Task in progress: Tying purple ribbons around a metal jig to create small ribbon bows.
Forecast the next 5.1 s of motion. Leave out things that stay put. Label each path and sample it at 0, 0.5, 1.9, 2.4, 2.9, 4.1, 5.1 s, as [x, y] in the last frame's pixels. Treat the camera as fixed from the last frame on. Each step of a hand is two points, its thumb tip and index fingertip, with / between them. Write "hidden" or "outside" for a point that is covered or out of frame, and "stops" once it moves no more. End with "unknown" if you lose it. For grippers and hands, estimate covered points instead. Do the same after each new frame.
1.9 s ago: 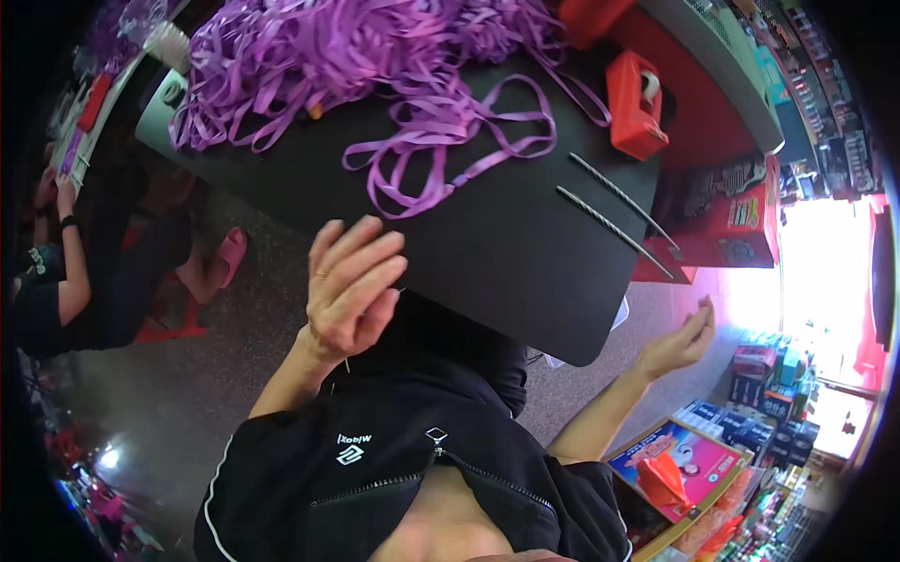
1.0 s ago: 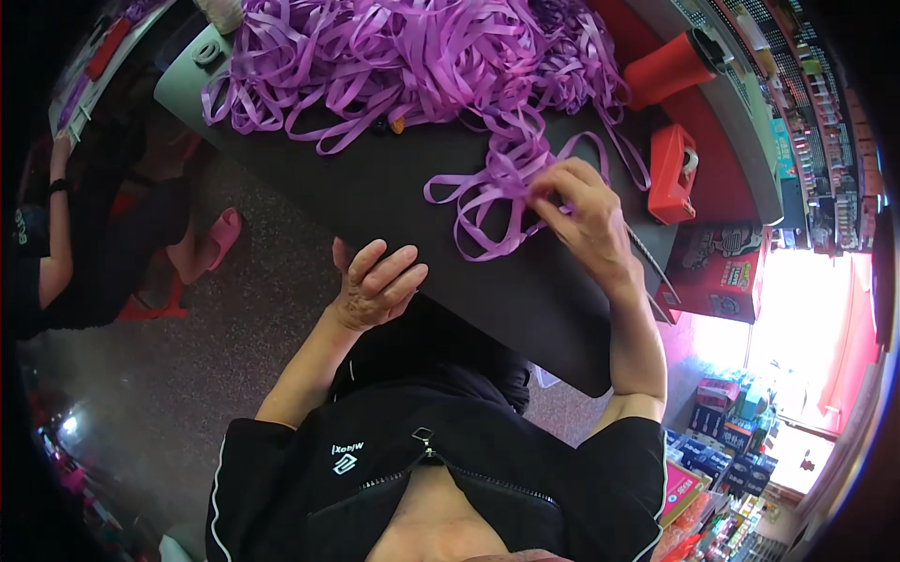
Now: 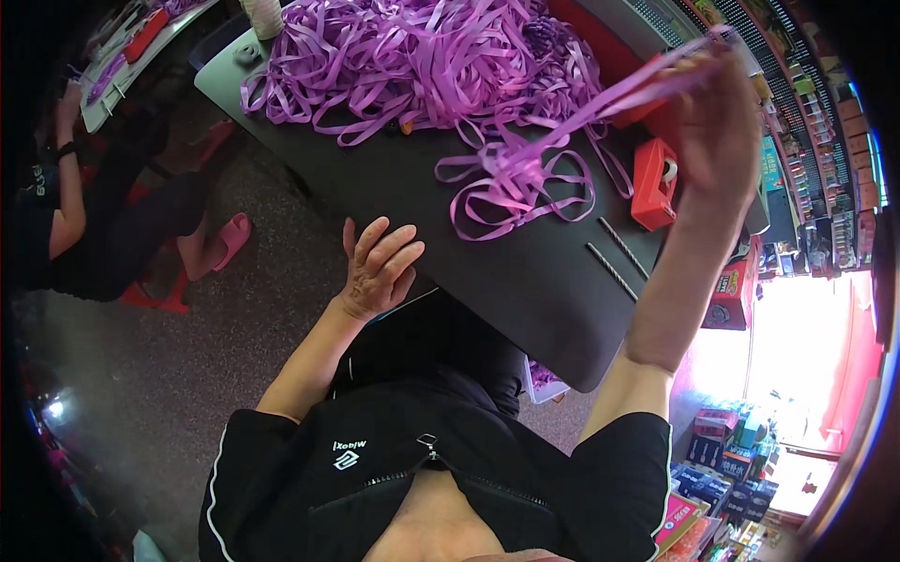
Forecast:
purple ribbon: [619, 93] [710, 106] [747, 253] [685, 338] [648, 305] [643, 289] [626, 286]
small tangle of purple ribbons: [515, 171] [545, 177] [581, 163] [506, 162] stops
left hand: [407, 262]/[419, 248] [411, 247]/[432, 226] [592, 114]/[581, 140] [524, 113]/[549, 93] [666, 277]/[669, 270] [658, 284]/[655, 276] [653, 283]/[650, 276]
right hand: [718, 61]/[697, 41] [830, 113]/[815, 78] [829, 340]/[833, 342] [726, 341]/[720, 331] [670, 307]/[663, 301] [645, 292]/[637, 283] [600, 293]/[601, 287]

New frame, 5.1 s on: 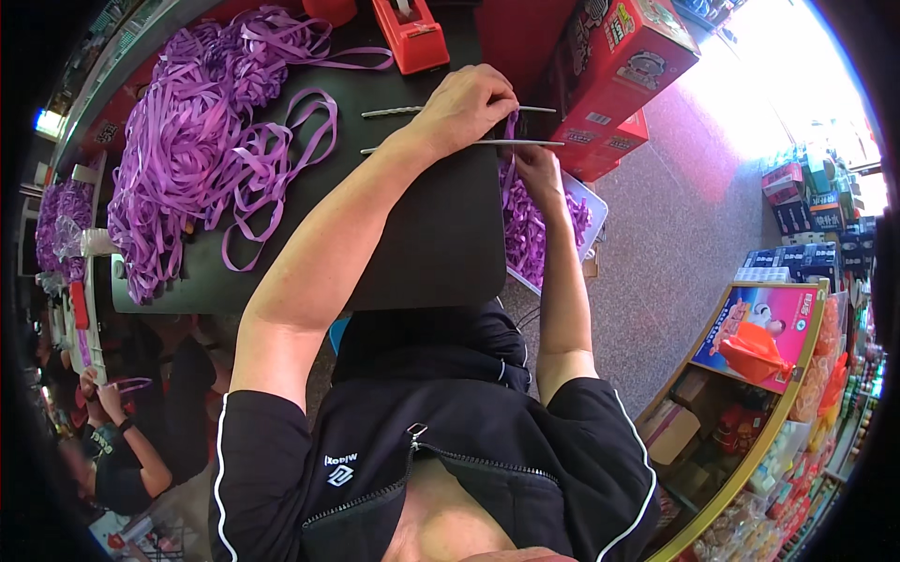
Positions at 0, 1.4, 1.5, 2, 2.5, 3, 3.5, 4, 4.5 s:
purple ribbon: [512, 129] [508, 146] [509, 146] [503, 145] [501, 158] [501, 156] [523, 222] [547, 231] [547, 245]
right hand: [509, 155]/[508, 148] [511, 196]/[507, 199] [511, 195]/[509, 199] [499, 204]/[499, 205] [490, 208]/[491, 209] [488, 241]/[488, 233] [526, 339]/[525, 332] [552, 407]/[563, 366] [556, 401]/[560, 387]

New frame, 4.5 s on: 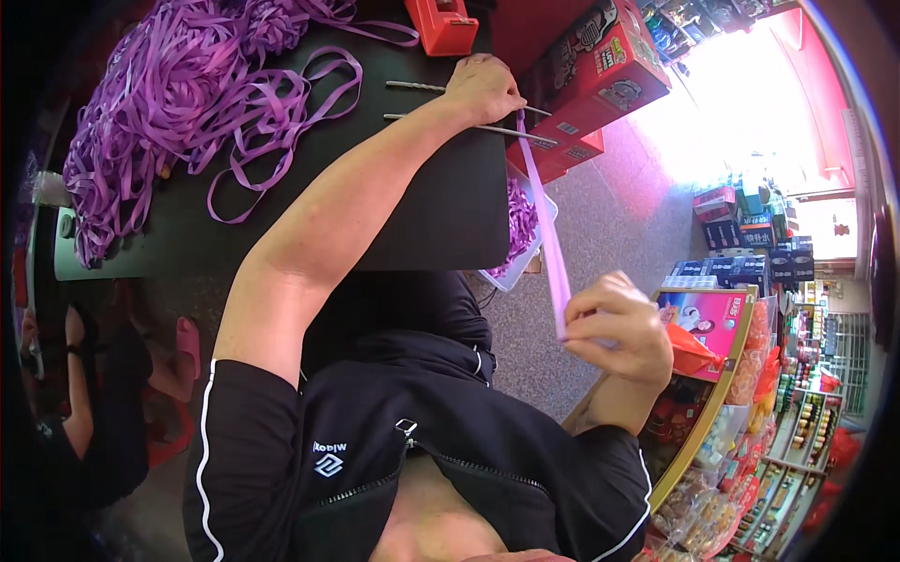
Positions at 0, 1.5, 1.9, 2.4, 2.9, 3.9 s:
purple ribbon: [546, 222] [556, 61] [513, 81] [503, 131] [516, 172] [525, 98]
left hand: [520, 105]/[511, 100] [505, 106]/[508, 98] [500, 111]/[504, 105] [501, 105]/[504, 98] [505, 105]/[509, 98] [506, 110]/[508, 100]
right hand: [573, 348]/[579, 333] outside [564, 15]/[535, 7] [498, 127]/[488, 119] [545, 255]/[529, 237] [582, 56]/[550, 37]

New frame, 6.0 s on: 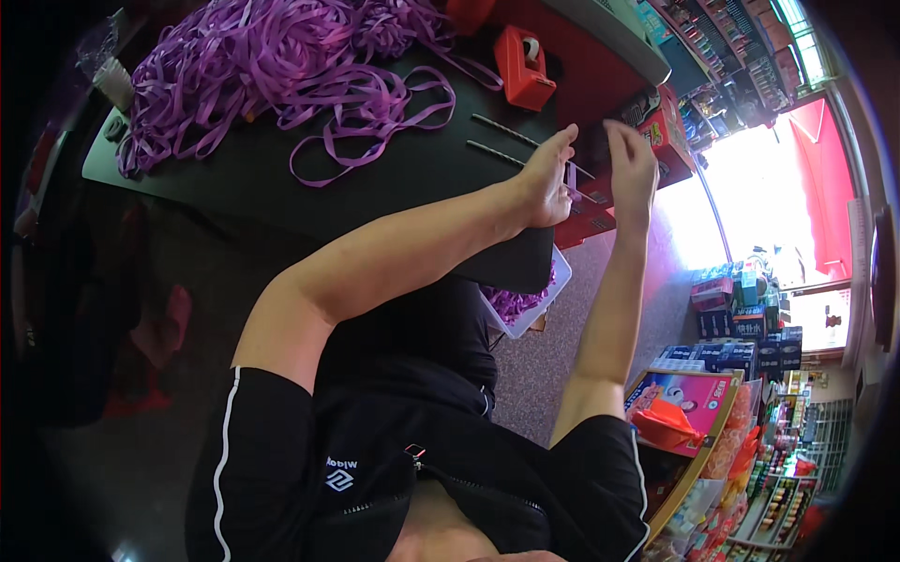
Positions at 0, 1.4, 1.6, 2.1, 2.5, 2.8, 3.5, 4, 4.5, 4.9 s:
left hand: [573, 126]/[569, 153] [578, 122]/[592, 142] [580, 122]/[599, 139] [573, 126]/[601, 144] [565, 123]/[580, 142] [583, 140]/[587, 148] [585, 158]/[586, 162] [576, 147]/[577, 147] stops
right hand: [612, 136]/[607, 129] [555, 86]/[553, 92] [554, 88]/[551, 93] [549, 82]/[541, 92] [570, 102]/[562, 109] [602, 159]/[594, 163] [612, 163]/[590, 168] [600, 167]/[592, 163] [573, 172]/[572, 177] [568, 176]/[577, 182]

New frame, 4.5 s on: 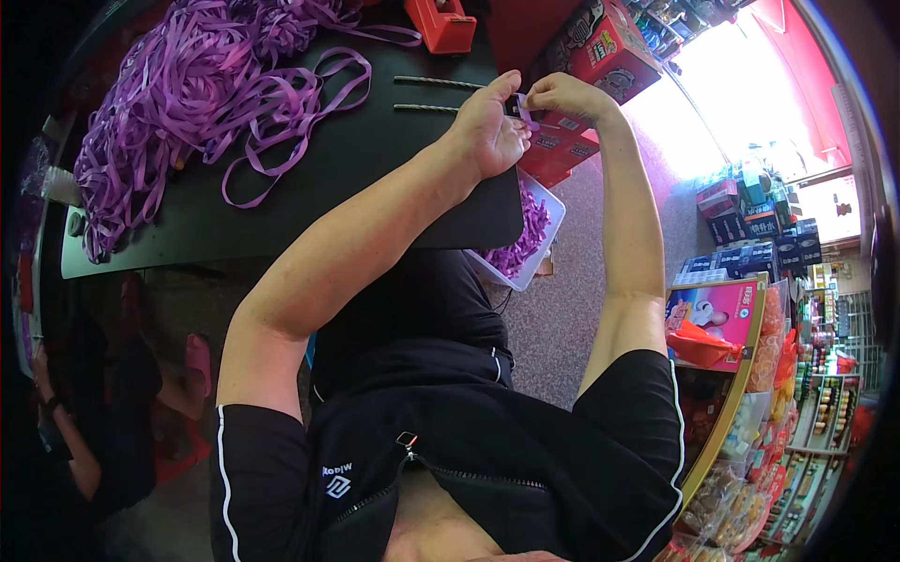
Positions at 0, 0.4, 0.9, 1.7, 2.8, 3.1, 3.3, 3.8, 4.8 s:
left hand: [516, 75]/[518, 79] [516, 75]/[518, 79] [519, 74]/[523, 77] [512, 75]/[518, 79] [507, 72]/[521, 82] [506, 69]/[523, 81] [503, 69]/[520, 82] [502, 69]/[519, 82] [501, 70]/[500, 86]
right hand: [525, 105]/[527, 110] [520, 110]/[533, 113] [539, 102]/[544, 108] [526, 119]/[507, 109] [562, 111]/[539, 124] [549, 108]/[542, 118] [535, 114]/[530, 119] [512, 112]/[502, 107] [487, 137]/[480, 143]

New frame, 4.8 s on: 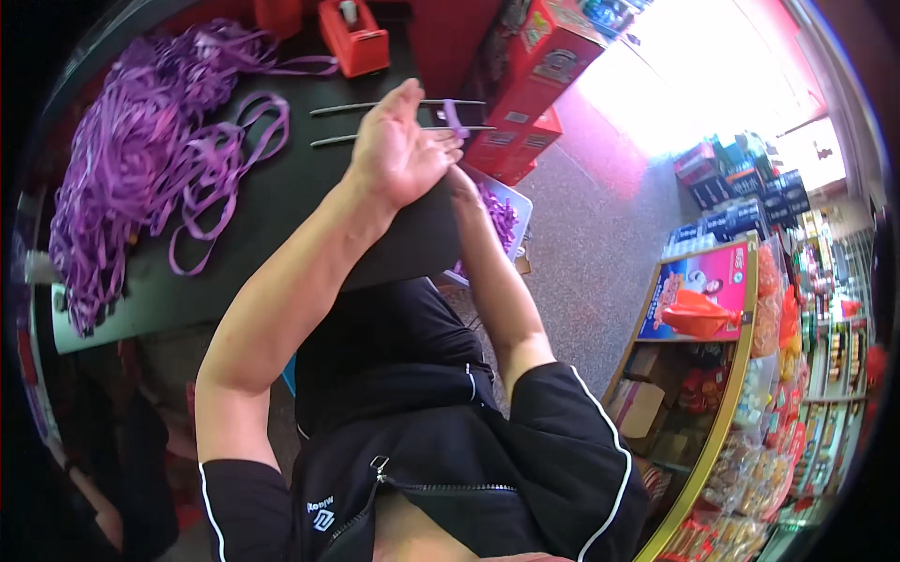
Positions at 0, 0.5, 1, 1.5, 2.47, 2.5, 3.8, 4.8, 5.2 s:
purple ribbon: [453, 119] [450, 116] [454, 131] [454, 119] [456, 126] [448, 132] [455, 128] [479, 135] [477, 131]
left hand: [411, 81]/[425, 96] [408, 79]/[420, 97] [416, 80]/[426, 94] [408, 75]/[426, 91] [438, 97]/[453, 106] [435, 102]/[451, 107] [401, 176]/[406, 125] unknown
right hand: [428, 149]/[421, 156] [461, 110]/[480, 111] [454, 112]/[462, 108] [468, 108]/[470, 111] [461, 105]/[467, 116] [467, 99]/[475, 108] [454, 135]/[456, 151] [501, 114]/[493, 111] [478, 127]/[472, 138]

